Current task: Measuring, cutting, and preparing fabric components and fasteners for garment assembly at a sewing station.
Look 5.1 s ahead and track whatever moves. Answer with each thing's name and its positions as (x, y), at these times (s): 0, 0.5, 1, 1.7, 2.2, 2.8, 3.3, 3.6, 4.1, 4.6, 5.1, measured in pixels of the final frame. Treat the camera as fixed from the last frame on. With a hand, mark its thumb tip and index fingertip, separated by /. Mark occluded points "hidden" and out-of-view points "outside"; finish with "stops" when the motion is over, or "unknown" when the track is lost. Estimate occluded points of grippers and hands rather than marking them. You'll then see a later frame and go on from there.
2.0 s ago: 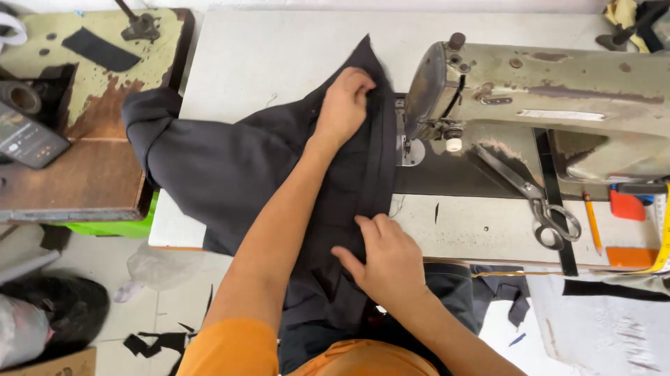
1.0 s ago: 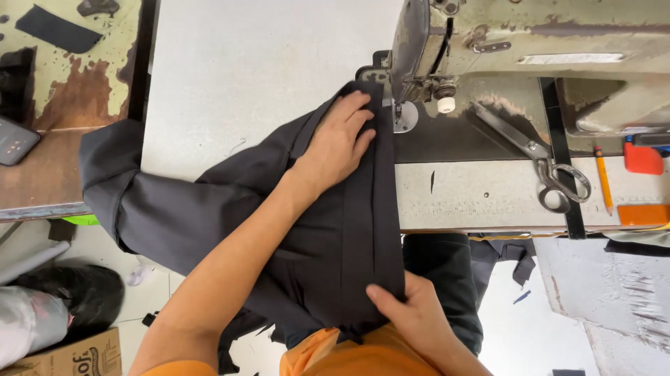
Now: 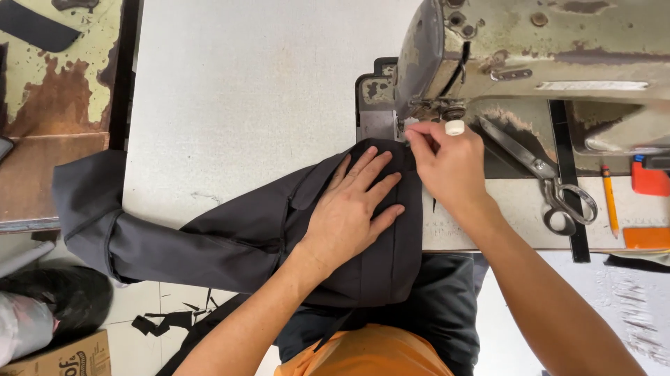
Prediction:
dark grey trousers: (288, 225) (295, 207) (295, 198) (296, 198) (295, 219) (290, 226) (287, 213) (283, 217) (298, 219) (290, 212) (293, 196)
left hand: (402, 207)/(398, 174) (404, 177)/(397, 140) (407, 161)/(393, 121) (411, 157)/(395, 117) (406, 191)/(399, 155) (417, 253)/(418, 207) (409, 282)/(424, 251) (372, 188)/(376, 181) (242, 193)/(249, 193) (407, 208)/(395, 163) (405, 210)/(390, 147)
right hand: (410, 133)/(410, 135) (403, 177)/(402, 151) (409, 168)/(407, 135) (417, 137)/(434, 126) (400, 255)/(395, 275) (420, 287)/(425, 278) (399, 158)/(408, 154) (397, 237)/(397, 209) (398, 239)/(398, 210) (404, 241)/(406, 207) (401, 226)/(410, 199)

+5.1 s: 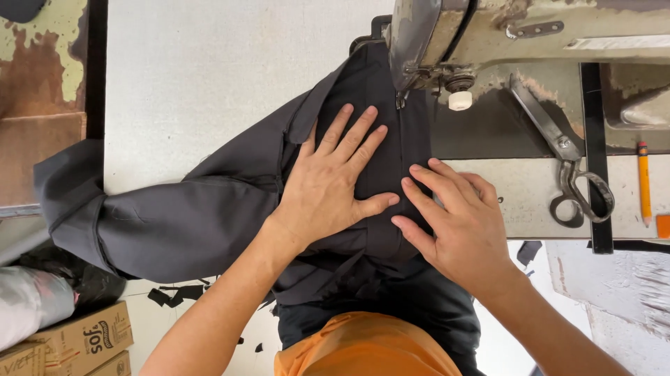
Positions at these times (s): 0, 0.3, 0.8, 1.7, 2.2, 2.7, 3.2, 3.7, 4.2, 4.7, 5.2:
dark grey trousers: (274, 183) (271, 179) (282, 188) (280, 193) (276, 187) (280, 180) (280, 184) (276, 190) (279, 206) (280, 202) (272, 183)
large metal scissors: (564, 148) (564, 148) (564, 148) (540, 136) (476, 170) (470, 166) (487, 171) (593, 158) stops
left hand: (399, 199)/(384, 126) (397, 181)/(384, 118) (381, 141)/(386, 157) (387, 140)/(384, 151) (393, 141)/(390, 144) (394, 142)/(388, 147) (391, 141)/(388, 145) (390, 162)/(396, 149) (415, 179)/(409, 133) (398, 251)/(404, 229) (398, 218)/(383, 147)
right hand: (395, 216)/(406, 186) (395, 205)/(406, 172) (399, 208)/(407, 170) (530, 135)/(536, 118) (444, 173)/(458, 189) (430, 166)/(442, 166) (444, 161)/(458, 167) (477, 229)/(468, 231) (400, 265)/(392, 258) (398, 244)/(397, 213) (385, 237)/(400, 203)

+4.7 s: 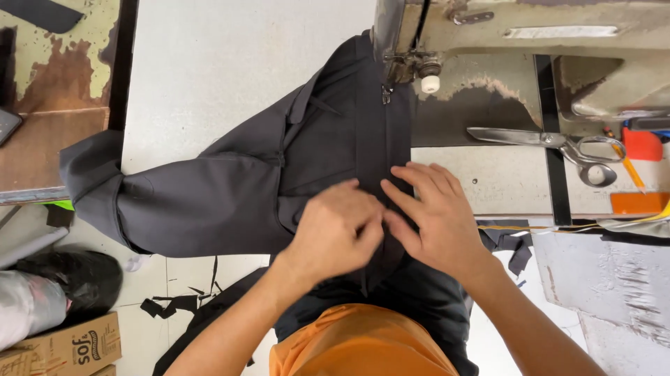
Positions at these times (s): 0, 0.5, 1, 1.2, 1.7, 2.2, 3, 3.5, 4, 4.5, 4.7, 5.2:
dark grey trousers: (281, 172) (274, 158) (273, 148) (273, 138) (270, 122) (281, 141) (274, 137) (275, 121) (270, 98) (269, 118) (276, 117) (277, 120)
left hand: (385, 217)/(390, 198) (385, 189)/(371, 128) (384, 164)/(372, 104) (384, 153)/(372, 92) (385, 135)/(374, 70) (398, 208)/(389, 153) (391, 189)/(380, 135) (386, 160)/(377, 108) (376, 140)/(366, 104) (378, 173)/(375, 167) (389, 163)/(370, 174) (388, 182)/(380, 167)
right hand: (385, 211)/(383, 184) (374, 206)/(386, 177) (376, 185)/(389, 151) (375, 172)/(388, 138) (378, 153)/(390, 117) (394, 246)/(395, 235) (383, 219)/(383, 183) (380, 192)/(386, 161) (380, 176)/(385, 140) (388, 232)/(386, 207) (411, 235)/(410, 225) (391, 220)/(387, 238)

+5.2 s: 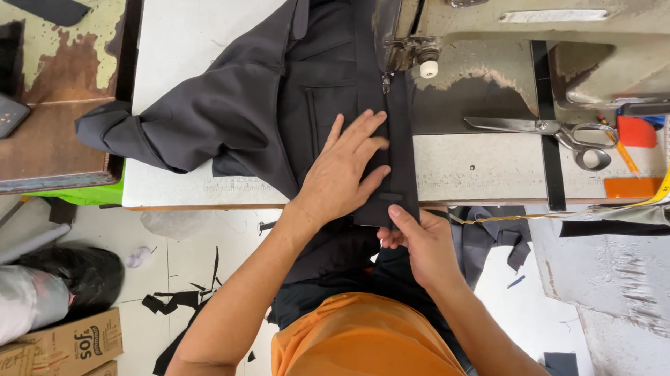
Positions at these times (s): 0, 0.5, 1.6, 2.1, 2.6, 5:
dark grey trousers: (281, 110) (277, 105) (277, 83) (276, 72) (276, 72) (265, 35)
left hand: (388, 169)/(380, 155) (396, 190)/(391, 142) (388, 158)/(377, 107) (390, 147)/(378, 94) (371, 159)/(367, 114) (375, 45)/(380, 6)
right hand: (391, 207)/(387, 225) (389, 163)/(390, 134) (389, 140)/(393, 107) (394, 138)/(393, 106) (400, 173)/(391, 150) unknown

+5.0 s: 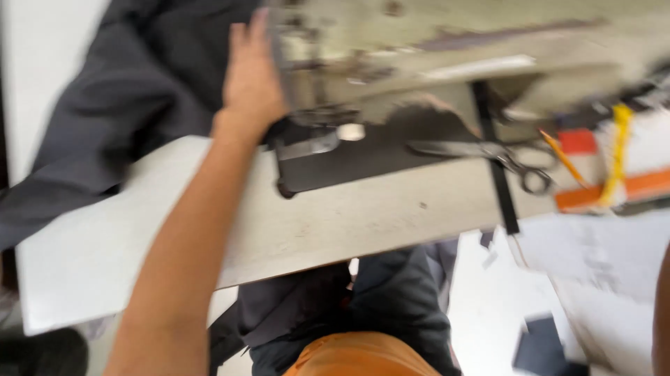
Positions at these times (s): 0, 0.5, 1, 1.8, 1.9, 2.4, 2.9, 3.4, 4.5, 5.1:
dark grey trousers: (157, 84) (125, 117) (99, 156) (176, 160) (187, 147) (182, 175) (187, 163) (187, 151) (154, 163) (164, 160)
large metal scissors: (492, 153) (495, 155) (338, 233) (456, 176) (461, 167) (462, 143) stops
left hand: (294, 69)/(289, 24) (189, 67)/(198, 80) (163, 110)/(180, 115) (324, 178)/(300, 110) (337, 167)/(310, 89) (284, 226)/(268, 189) (304, 155)/(298, 136) (318, 205)/(294, 130) (257, 207)/(259, 185) (270, 179)/(278, 165)

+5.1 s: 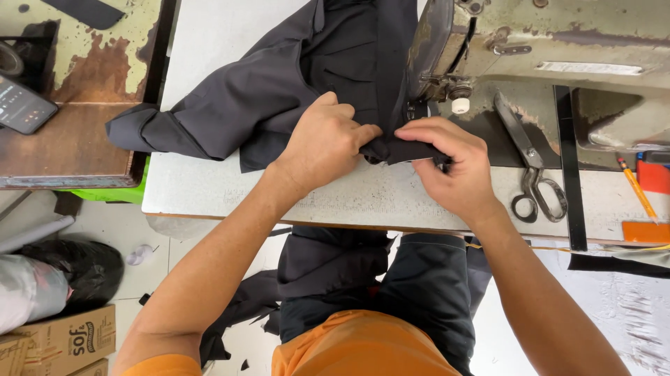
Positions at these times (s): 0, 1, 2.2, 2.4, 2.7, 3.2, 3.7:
dark grey trousers: (298, 99) (292, 113) (311, 106) (310, 109) (311, 121) (306, 115) (330, 139)
left hand: (357, 147)/(372, 133) (363, 94)/(361, 78) (418, 140)/(408, 91) (389, 175)/(389, 145) (387, 212)/(390, 157) (385, 219)/(389, 157) (371, 295)/(374, 281)
right hand: (413, 145)/(399, 136) (370, 164)/(368, 160) (389, 207)/(392, 181) (387, 214)/(389, 188) (396, 208)/(402, 203) (384, 184)/(406, 185) (483, 300)/(481, 302)

